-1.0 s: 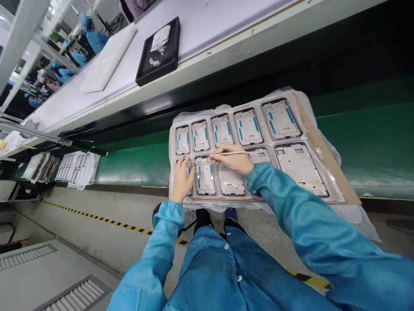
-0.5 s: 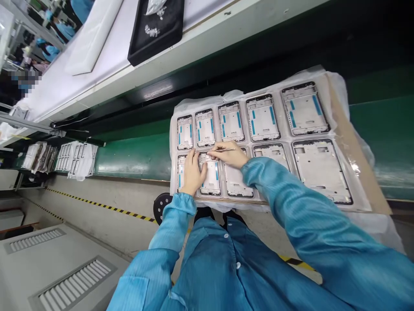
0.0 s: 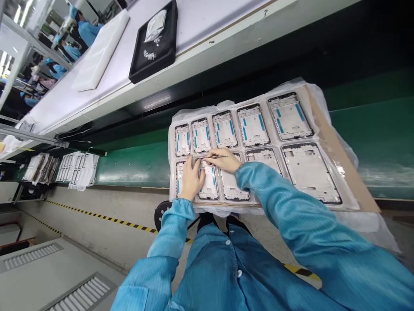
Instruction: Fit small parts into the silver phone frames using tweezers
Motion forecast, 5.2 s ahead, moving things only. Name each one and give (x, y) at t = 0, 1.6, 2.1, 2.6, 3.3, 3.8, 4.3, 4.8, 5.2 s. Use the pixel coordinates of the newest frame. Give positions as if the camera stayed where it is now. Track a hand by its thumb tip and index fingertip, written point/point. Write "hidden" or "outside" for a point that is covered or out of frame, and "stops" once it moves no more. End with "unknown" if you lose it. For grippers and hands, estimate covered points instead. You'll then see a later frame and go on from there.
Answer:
metal tweezers: (214, 157) hidden hidden (222, 220) (261, 217) (339, 222) hidden hidden hidden
tiny silver part: hidden hidden hidden hidden hidden (140, 71) (353, 181) hidden hidden
left hand: (203, 170)/(202, 160) (137, 62)/(145, 62) (157, 44)/(159, 47) (155, 41)/(162, 23) outside (144, 75)/(139, 74) (328, 170)/(303, 169) unknown

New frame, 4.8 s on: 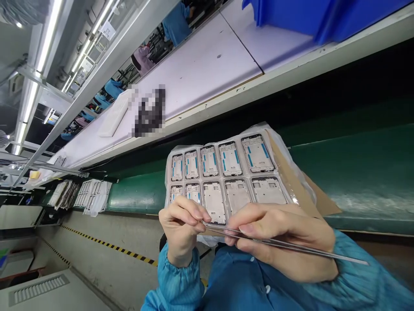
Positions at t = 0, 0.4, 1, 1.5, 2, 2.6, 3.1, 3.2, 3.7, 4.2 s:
metal tweezers: (281, 244) (269, 243) (255, 185) (245, 189) (245, 188) (222, 183) (223, 187) (223, 187) (223, 187) (226, 179)
silver phone frame: (214, 202) (214, 202) (214, 202) (215, 201) (203, 201) (216, 208) stops
left hand: (206, 228)/(195, 226) (201, 225)/(186, 220) (191, 192)/(186, 186) (219, 202)/(213, 188) (201, 199)/(199, 186) (205, 192)/(204, 183) (208, 196)/(209, 188) stops
right hand: (237, 239)/(241, 241) (228, 238)/(229, 241) (229, 183)/(235, 186) (229, 188)/(232, 189) (230, 186)/(233, 188) (210, 184)/(216, 188) (211, 187)/(215, 191) (212, 187)/(215, 191) (212, 188)/(216, 191) (213, 182)/(219, 184)

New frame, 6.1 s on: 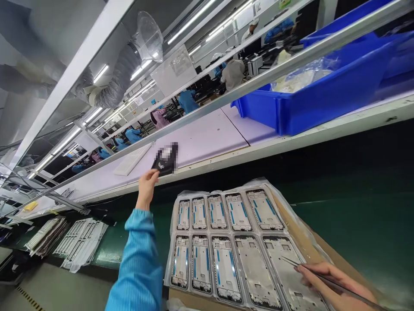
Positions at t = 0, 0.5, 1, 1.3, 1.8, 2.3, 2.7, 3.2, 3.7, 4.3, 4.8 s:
metal tweezers: (333, 283) (333, 302) (331, 304) (326, 294) (293, 249) (291, 248) (260, 237) (261, 243) (263, 244) (273, 237) outside
silver phone frame: (257, 271) (257, 271) (257, 271) (257, 271) (251, 263) (250, 267) stops
tiny silver part: (157, 172) (242, 257) (254, 265) (251, 259) hidden hidden hidden hidden hidden hidden hidden
left hand: (159, 172)/(158, 173) (240, 259)/(231, 255) (256, 269)/(244, 265) (245, 255)/(233, 230) (277, 279)/(258, 244) (238, 266)/(233, 244) (239, 251)/(236, 237) (247, 257)/(241, 241) (246, 258)/(241, 240) (245, 256)/(240, 238) (177, 183)/(175, 179)
right hand: (294, 266)/(298, 269) (283, 287)/(294, 293) (278, 283)/(290, 294) (289, 286)/(299, 295) (274, 238)/(274, 242) (272, 239)/(274, 243) (247, 235)/(253, 241) (249, 241)/(253, 248) (250, 241)/(255, 248) (255, 235)/(260, 239) (316, 292)/(320, 296)

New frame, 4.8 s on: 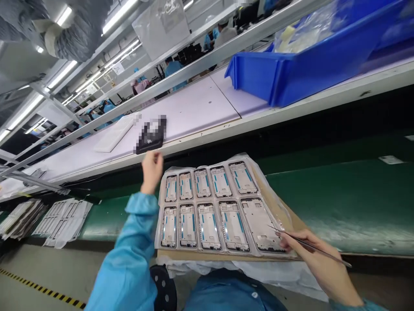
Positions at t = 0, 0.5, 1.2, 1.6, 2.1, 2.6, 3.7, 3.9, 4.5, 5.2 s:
metal tweezers: (309, 246) (306, 288) (192, 235) (115, 222) (118, 222) (165, 225) (384, 209) (392, 207) outside outside
tiny silver part: hidden hidden (131, 178) (117, 207) (117, 206) (153, 208) (303, 208) (312, 207) (334, 209) (351, 212)
left hand: (168, 156)/(166, 153) (159, 134)/(156, 136) (122, 173)/(131, 176) (114, 204)/(122, 207) (114, 206)/(118, 193) (140, 205)/(143, 197) (301, 209)/(292, 208) (307, 208)/(298, 207) (330, 210)/(318, 212) (348, 211)/(329, 217)
right hand: (281, 237)/(282, 239) (271, 262)/(278, 264) (177, 226)/(184, 229) (123, 221)/(107, 215) (122, 216)/(112, 217) (164, 221)/(153, 217) (332, 219)/(345, 211) (343, 214)/(356, 211) (369, 218)/(387, 215) (388, 221)/(405, 221)

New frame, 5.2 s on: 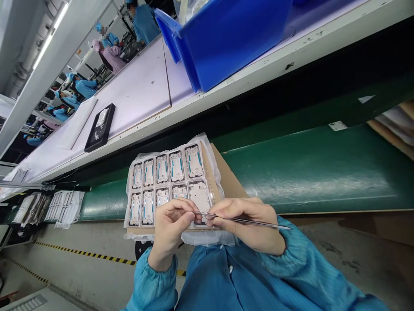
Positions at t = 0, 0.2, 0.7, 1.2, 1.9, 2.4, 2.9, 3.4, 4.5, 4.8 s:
metal tweezers: (245, 221) (245, 219) (262, 228) (260, 219) (210, 184) (206, 187) (205, 187) (206, 190) (206, 187) (217, 179)
silver phone frame: (200, 198) (200, 198) (200, 196) (199, 200) (199, 207) stops
tiny silver part: (197, 214) (197, 209) (210, 211) (209, 204) hidden hidden hidden hidden hidden hidden
left hand: (197, 213)/(192, 216) (190, 201)/(187, 192) (214, 206)/(202, 188) unknown
right hand: (212, 222)/(217, 225) (216, 219)/(221, 224) (232, 223)/(238, 229) (233, 215)/(238, 221) (197, 186)/(201, 189) (197, 188)/(199, 191) (196, 188)/(199, 192) (197, 188)/(200, 193) (199, 188)/(201, 193) (205, 181)/(207, 185)

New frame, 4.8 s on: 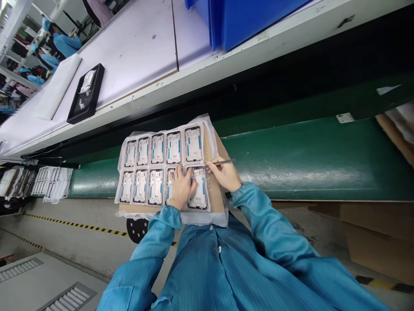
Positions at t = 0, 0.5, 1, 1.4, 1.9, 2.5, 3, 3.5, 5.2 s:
metal tweezers: (218, 163) (202, 171) (214, 170) (218, 176) (222, 181) (221, 181) (224, 181) (224, 182) hidden
tray of phone frames on cardboard: (164, 167) (164, 167) (159, 171) (159, 171) (156, 173) (159, 172) (159, 173) (159, 173) outside
silver phone frame: (156, 187) (156, 187) (153, 187) (156, 188) (152, 189) (154, 190) (155, 189) (155, 189) outside
silver phone frame: (171, 185) (171, 185) (167, 189) (168, 187) (164, 189) (167, 189) (167, 189) (167, 189) outside
silver phone frame: (198, 189) (198, 189) (192, 188) (194, 186) (191, 188) (193, 189) (194, 189) (194, 189) outside
left hand: (193, 180)/(192, 169) (142, 188)/(136, 183) (124, 182)/(125, 182) (126, 183)/(127, 184) (124, 184)/(126, 183) (128, 184)/(129, 182) stops
right hand: (205, 165)/(206, 170) (200, 179)/(192, 169) (209, 175)/(210, 171) (210, 178)/(222, 175) (209, 182)/(221, 188) (209, 183)/(221, 188) (212, 183)/(222, 189) (211, 183)/(222, 189) outside

